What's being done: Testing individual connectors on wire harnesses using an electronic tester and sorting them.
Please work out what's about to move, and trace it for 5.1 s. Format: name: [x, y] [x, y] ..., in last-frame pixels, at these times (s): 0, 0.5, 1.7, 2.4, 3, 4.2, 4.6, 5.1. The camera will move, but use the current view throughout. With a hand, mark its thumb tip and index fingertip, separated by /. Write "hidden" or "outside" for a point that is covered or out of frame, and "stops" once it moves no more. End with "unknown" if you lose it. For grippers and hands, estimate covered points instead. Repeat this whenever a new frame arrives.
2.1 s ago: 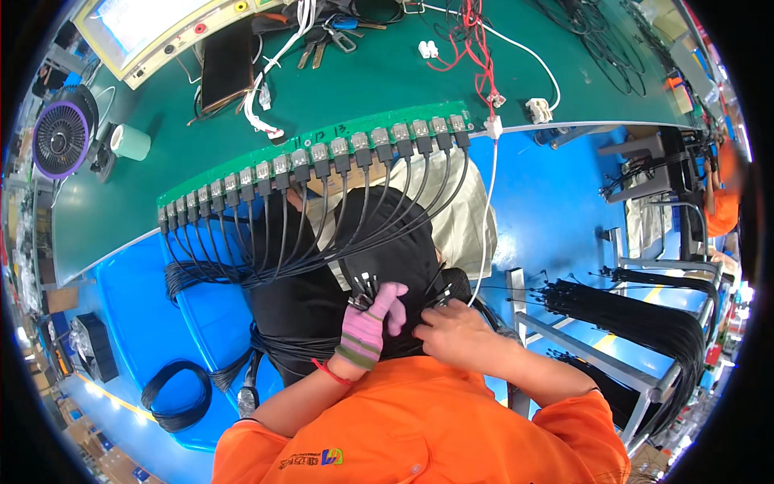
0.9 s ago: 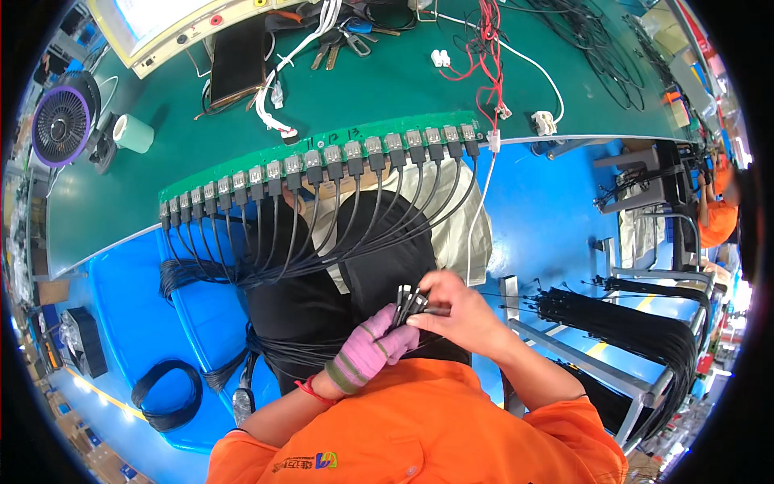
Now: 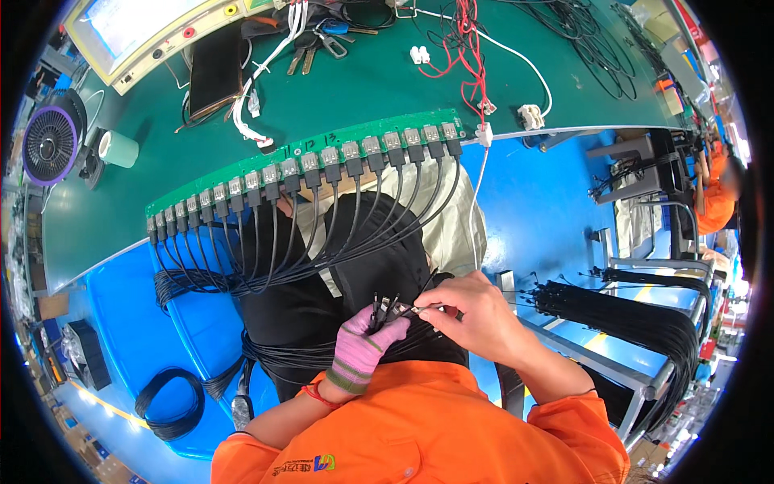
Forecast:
left hand: [403, 322]/[405, 314] [409, 332]/[408, 328] [411, 326]/[412, 322] [418, 327]/[421, 324] [425, 332]/[427, 332] [399, 318]/[403, 311] [418, 332]/[419, 330] [425, 325]/[418, 320]
right hand: [430, 315]/[428, 305] [430, 319]/[429, 314] [435, 319]/[432, 309] [440, 318]/[436, 309] [442, 323]/[439, 319] [422, 308]/[419, 300] [436, 318]/[434, 314] [425, 312]/[422, 301]

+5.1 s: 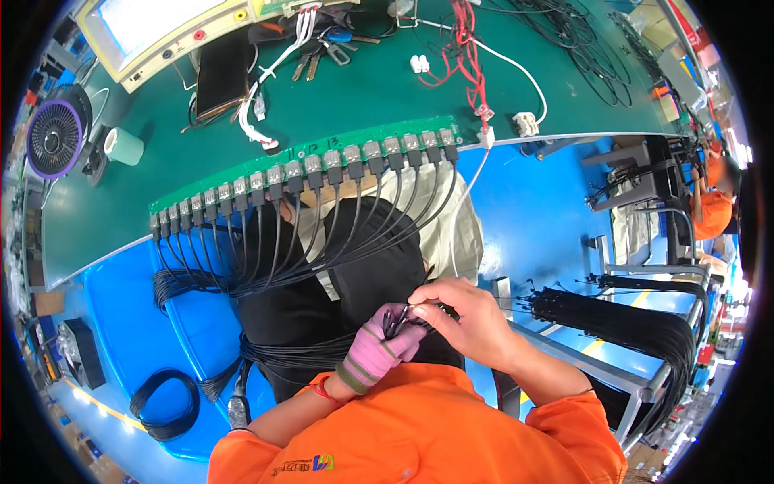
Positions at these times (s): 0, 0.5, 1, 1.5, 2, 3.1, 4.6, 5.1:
white test lead: [457, 212] [470, 216] [474, 214] [462, 216] [472, 217] [467, 217] stops
left hand: [421, 327]/[414, 322] [406, 327]/[406, 328] [417, 335]/[418, 336] [412, 333]/[427, 326] [415, 337]/[424, 347] [426, 358]/[426, 356] [423, 369]/[437, 356] [428, 373]/[436, 365]
right hand: [420, 313]/[417, 302] [428, 313]/[424, 303] [431, 327]/[427, 319] [425, 314]/[423, 304] [426, 328]/[419, 321] [421, 328]/[418, 320] [454, 310]/[450, 304] [432, 343]/[428, 337]

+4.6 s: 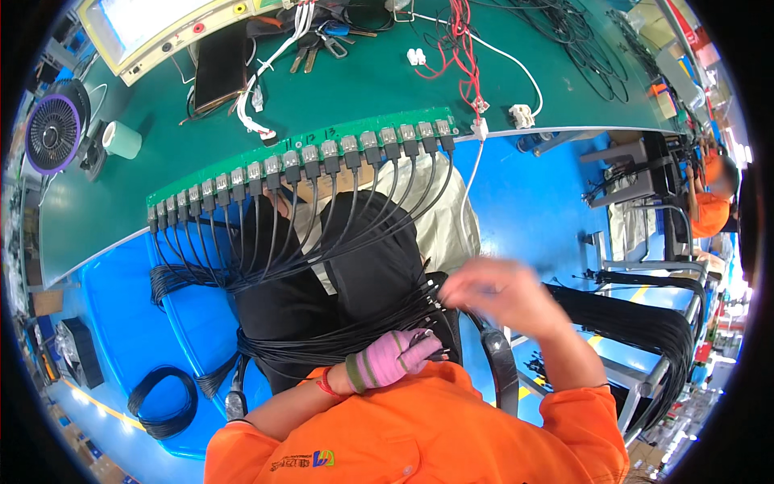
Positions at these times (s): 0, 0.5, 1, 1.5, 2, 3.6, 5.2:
black USB cable bundle: [294, 351] [296, 351] [285, 354] [294, 347] [282, 361] [279, 375] [231, 428]
white test lead: [462, 206] [463, 208] [468, 192] [463, 166] stops
left hand: [423, 362]/[436, 349] [428, 366]/[435, 358] [430, 371]/[440, 364] [459, 340]/[454, 319] [452, 355]/[468, 329] [206, 216]/[218, 215] [189, 359]/[174, 335]
right hand: [454, 301]/[450, 294] [433, 334]/[428, 328] [455, 330]/[454, 325] [408, 241]/[398, 212] [402, 178]/[382, 184] [291, 224]/[294, 215] [146, 370]/[128, 299]

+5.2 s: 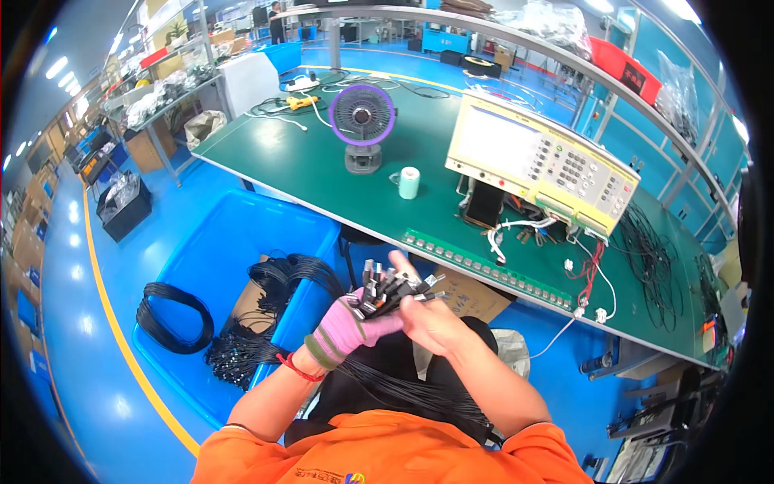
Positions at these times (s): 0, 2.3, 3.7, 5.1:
black USB cable bundle: [369, 375] [199, 240] [309, 259] hidden
left hand: [403, 316]/[399, 300] [186, 334]/[183, 336] [307, 367]/[318, 345] [375, 306]/[376, 305]
right hand: [408, 295]/[389, 259] [181, 100]/[184, 91] [392, 308]/[389, 307] unknown

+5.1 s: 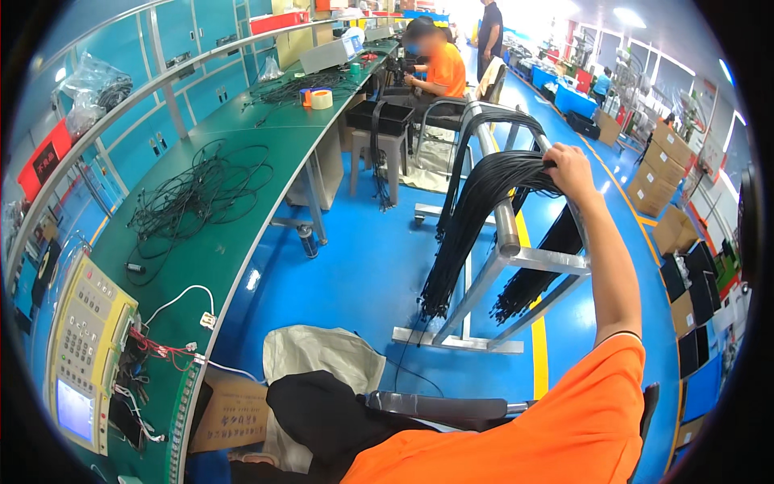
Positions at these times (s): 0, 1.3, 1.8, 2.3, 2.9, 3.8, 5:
black USB cable bundle: [538, 167] [422, 160] [416, 291] outside outside outside outside
left hand: outside [316, 223]/[318, 226] [304, 306]/[316, 310] [232, 466]/[243, 453] outside outside outside

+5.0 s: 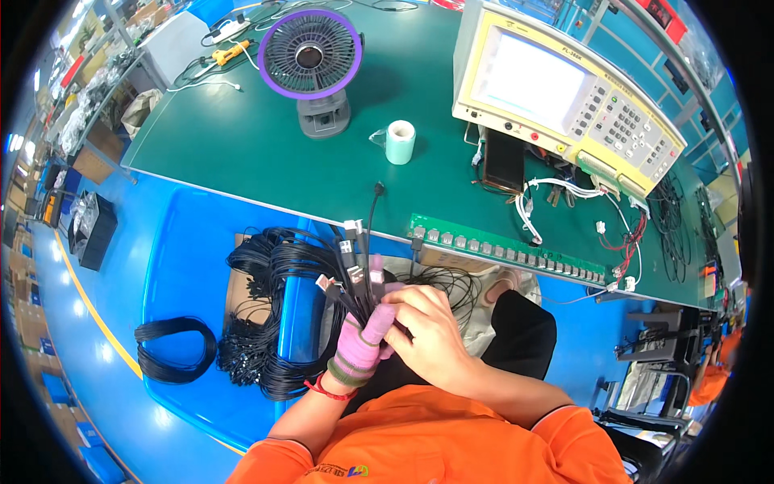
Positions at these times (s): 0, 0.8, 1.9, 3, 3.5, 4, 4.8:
black USB cable bundle: [359, 296] [349, 295] [333, 269] [370, 289] [390, 280] [380, 287] [372, 309]
single black USB cable: hidden [390, 327] [395, 243] [425, 251] stops
single black USB cable: hidden hidden hidden [448, 263] [423, 294] [435, 253] [436, 253]
left hand: [386, 301]/[400, 292] [363, 292]/[388, 294] [347, 288]/[372, 279] [396, 282]/[405, 281] [412, 287]/[414, 284] [400, 290]/[401, 291] [395, 318]/[394, 316]
right hand: [383, 331]/[388, 312] [397, 335]/[394, 318] [408, 245]/[392, 257] [444, 273]/[430, 272] [426, 303]/[430, 293] [437, 260]/[415, 275] [438, 258]/[417, 269]

